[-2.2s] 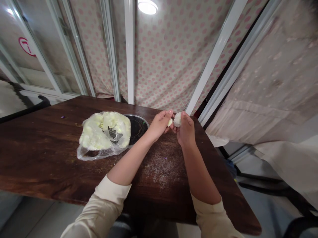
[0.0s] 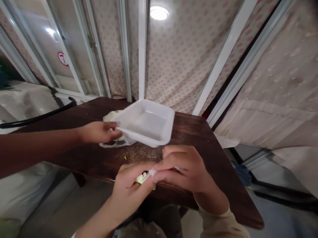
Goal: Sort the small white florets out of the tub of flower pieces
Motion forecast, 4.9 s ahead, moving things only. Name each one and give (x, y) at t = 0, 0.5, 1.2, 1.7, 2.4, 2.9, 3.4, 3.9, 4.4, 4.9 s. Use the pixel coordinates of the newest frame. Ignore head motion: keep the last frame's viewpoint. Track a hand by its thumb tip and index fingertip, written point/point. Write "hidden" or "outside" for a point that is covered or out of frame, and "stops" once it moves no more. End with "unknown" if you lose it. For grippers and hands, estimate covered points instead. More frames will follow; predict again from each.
pale yellow clump of flower pieces: (143, 177) (176, 157) (182, 121) (169, 114) (155, 106) (157, 108) (160, 110) (165, 118) (165, 115) hidden
small bunch of white florets: hidden hidden hidden hidden hidden (172, 125) (169, 126) (166, 134) stops
small white floret: (152, 173) (201, 137) (191, 119) (187, 112) (175, 123) (169, 137) stops
left hand: (158, 175)/(160, 174) (194, 154)/(200, 155) (196, 118)/(189, 132) (180, 112)/(181, 115) (166, 104)/(165, 106) (169, 108)/(165, 114) (170, 111)/(167, 110) (168, 123)/(168, 119) (169, 116)/(170, 115) (172, 118)/(169, 125)
right hand: (154, 179)/(152, 177) (198, 130)/(199, 140) (195, 112)/(194, 118) (190, 107)/(190, 117) (173, 127)/(173, 120) (170, 123)/(171, 123) (170, 121)/(173, 115) (167, 120)/(167, 121) (176, 116)/(175, 121) (171, 118)/(168, 122)

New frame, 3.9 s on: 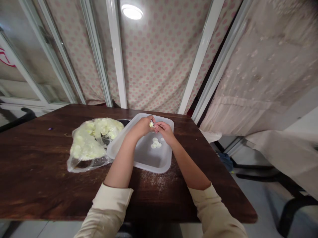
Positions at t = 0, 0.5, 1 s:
left hand: (156, 130)/(155, 124) (156, 122)/(157, 120) (159, 123)/(156, 132)
right hand: (154, 126)/(154, 127) (163, 120)/(163, 125) (157, 123)/(155, 128)

